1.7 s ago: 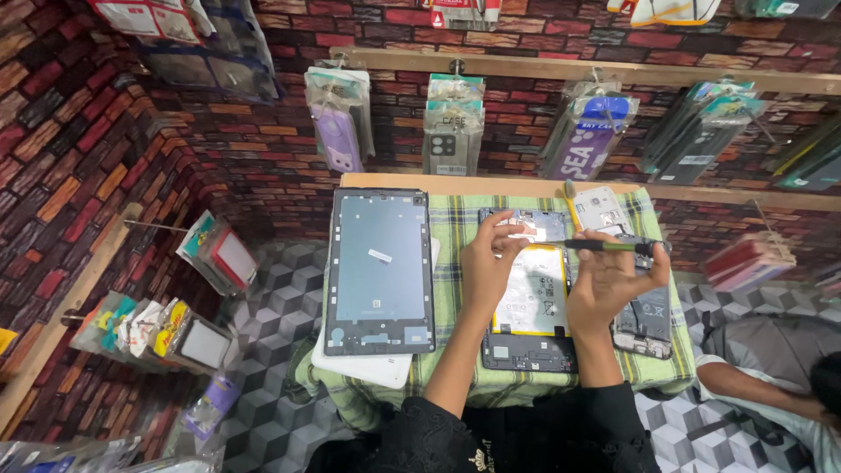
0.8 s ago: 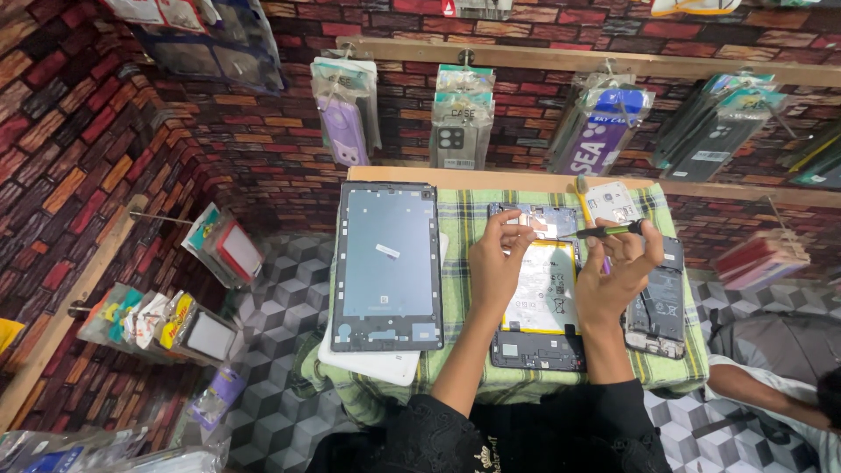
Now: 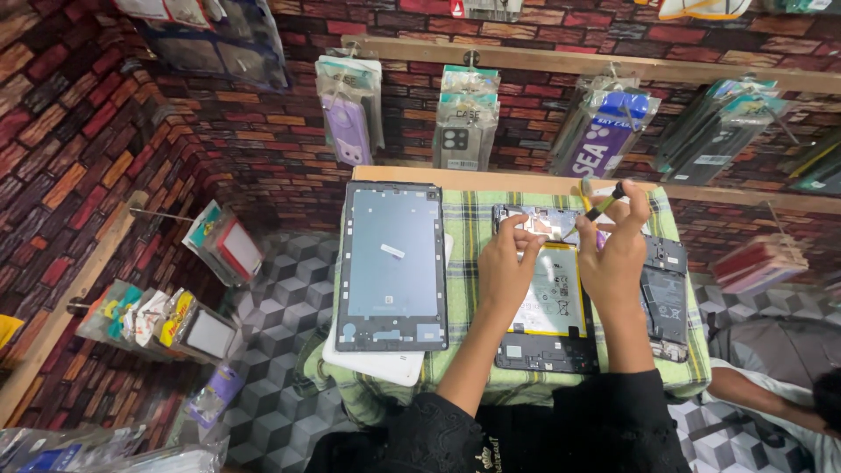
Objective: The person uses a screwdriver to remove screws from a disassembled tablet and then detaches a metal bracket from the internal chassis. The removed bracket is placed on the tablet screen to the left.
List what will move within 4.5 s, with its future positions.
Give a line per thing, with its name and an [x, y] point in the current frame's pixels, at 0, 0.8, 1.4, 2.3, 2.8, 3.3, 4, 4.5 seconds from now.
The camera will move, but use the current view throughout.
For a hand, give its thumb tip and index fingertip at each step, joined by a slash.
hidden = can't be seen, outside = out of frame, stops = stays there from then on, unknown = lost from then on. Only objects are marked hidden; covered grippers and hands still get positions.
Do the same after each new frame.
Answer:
green and black precision screwdriver: [598, 210] [596, 213] [603, 213] [590, 211] [593, 214] [584, 208] [614, 210] [629, 235]
left hand: [541, 239]/[527, 219] [531, 237]/[524, 221] [528, 234]/[523, 221] [524, 233]/[522, 219] [527, 234]/[525, 220] [496, 301]/[500, 284] [398, 306]/[400, 304] [504, 286]/[504, 275]
right hand: [582, 216]/[626, 185] [573, 213]/[621, 190] [583, 220]/[633, 195] [574, 216]/[618, 192] [585, 223]/[625, 196] [570, 216]/[601, 184] [592, 225]/[657, 191] [606, 233]/[692, 236]

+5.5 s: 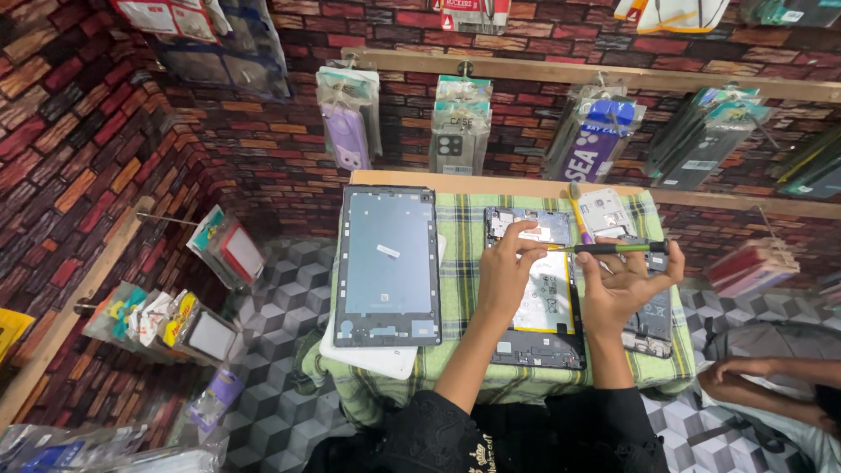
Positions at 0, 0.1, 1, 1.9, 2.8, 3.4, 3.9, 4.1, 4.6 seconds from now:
right hand: [585, 255]/[664, 246] [585, 255]/[666, 245] [585, 259]/[662, 248] [590, 260]/[668, 256] [590, 259]/[670, 254] [593, 258]/[674, 258] stops

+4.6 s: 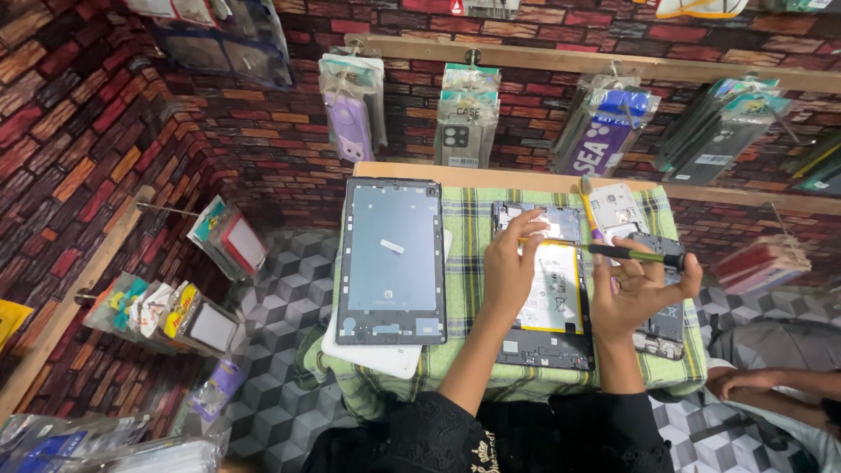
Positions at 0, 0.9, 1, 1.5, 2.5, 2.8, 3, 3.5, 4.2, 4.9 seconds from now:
green and black precision screwdriver: [622, 252] [588, 199] [585, 198] [585, 196] [592, 185] [575, 188] [568, 191] [572, 185] [585, 189] [510, 281]
left hand: [540, 237]/[539, 213] [534, 256]/[532, 220] [536, 259]/[532, 220] [537, 256]/[532, 220] [534, 255]/[530, 225] [534, 258]/[528, 221] [534, 261]/[528, 223] [532, 260]/[527, 227] [531, 255]/[529, 222] [554, 253]/[535, 223]
right hand: [601, 257]/[685, 256] [569, 208]/[627, 178] [567, 208]/[623, 176] [569, 210]/[623, 173] [572, 189]/[626, 164] [566, 193]/[603, 168] [555, 190]/[598, 167] [562, 193]/[602, 162] [569, 194]/[618, 166] [503, 293]/[554, 264]

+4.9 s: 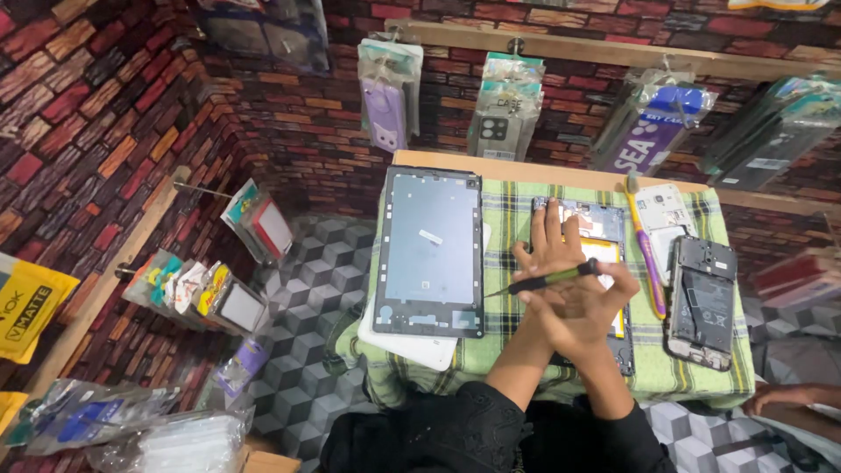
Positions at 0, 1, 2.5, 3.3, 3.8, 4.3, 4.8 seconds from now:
green and black precision screwdriver: [543, 280] [519, 300] [605, 246] [675, 206] [668, 205] [668, 203] [657, 193]
left hand: [586, 254]/[569, 222] [577, 249]/[572, 221] [586, 253]/[572, 217] [568, 255]/[568, 224] stops
right hand: [533, 291]/[591, 265] [508, 308]/[549, 291] [585, 257]/[668, 235] [664, 209]/[725, 200] [656, 207]/[710, 199] [665, 209]/[715, 195] [644, 196]/[692, 172]

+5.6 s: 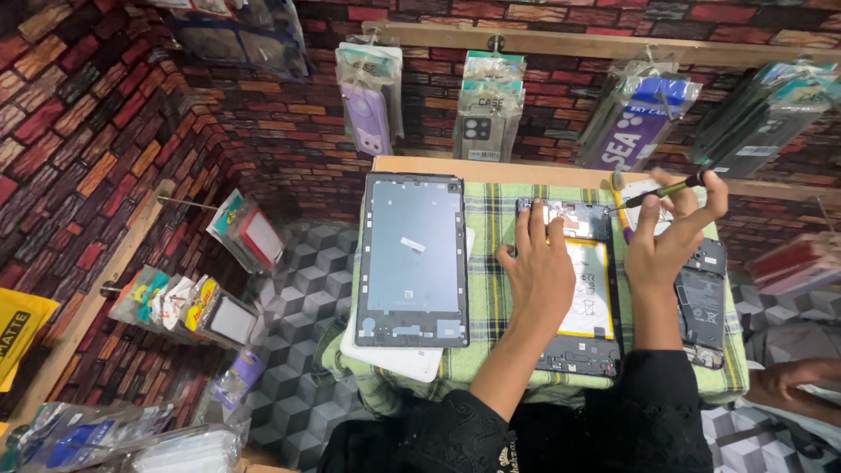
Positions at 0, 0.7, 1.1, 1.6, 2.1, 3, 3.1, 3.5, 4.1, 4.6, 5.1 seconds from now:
green and black precision screwdriver: [656, 193] [654, 198] [656, 200] [652, 203] [647, 202] [640, 203] [641, 202] [633, 204] stops
left hand: [557, 253]/[554, 223] [557, 255]/[555, 222] [559, 255]/[555, 224] [555, 248]/[527, 207] [538, 242]/[514, 206] [543, 243]/[514, 213] [543, 244]/[514, 214] [544, 244]/[518, 215] [545, 248]/[529, 207] stops
right hand: [649, 193]/[701, 179] [646, 201]/[696, 189] [641, 203]/[700, 192] [644, 203]/[696, 190] [640, 206]/[692, 192] [632, 208]/[687, 188] [630, 209]/[686, 189] [633, 211]/[676, 191] [626, 207]/[681, 186] [620, 209]/[671, 189] [619, 210]/[672, 193]

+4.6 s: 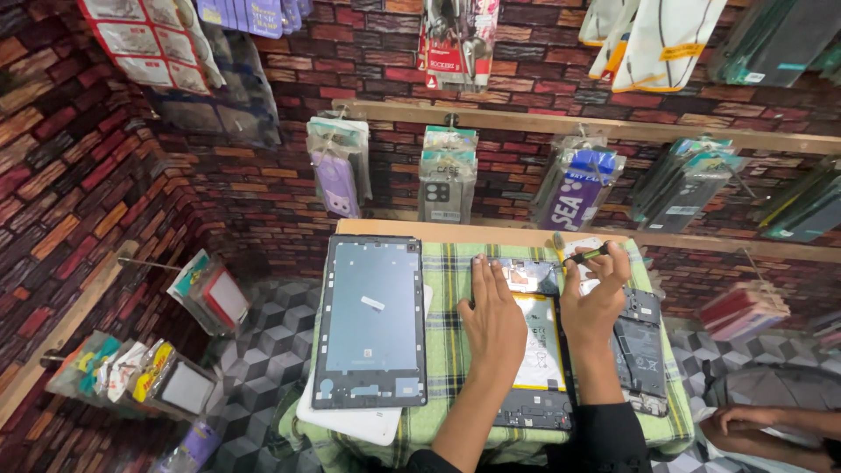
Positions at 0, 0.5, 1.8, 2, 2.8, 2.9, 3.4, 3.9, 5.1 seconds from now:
green and black precision screwdriver: [581, 258] [585, 259] [463, 370] [458, 376] [477, 369] [484, 363] [612, 274] [590, 276] [582, 279]
left hand: [505, 306]/[491, 263] [505, 303]/[491, 266] [514, 304]/[501, 272] [517, 299]/[505, 267] [519, 304]/[504, 267] [522, 301]/[502, 263] [517, 290]/[512, 275] [528, 295]/[526, 285] [518, 292]/[528, 287]
right hand: [572, 263]/[613, 244] [572, 264]/[614, 248] [452, 385]/[472, 344] [452, 390]/[467, 354] [465, 384]/[505, 341] [474, 377]/[523, 331] [602, 272]/[680, 266] [580, 275]/[651, 257] [563, 282]/[629, 264]

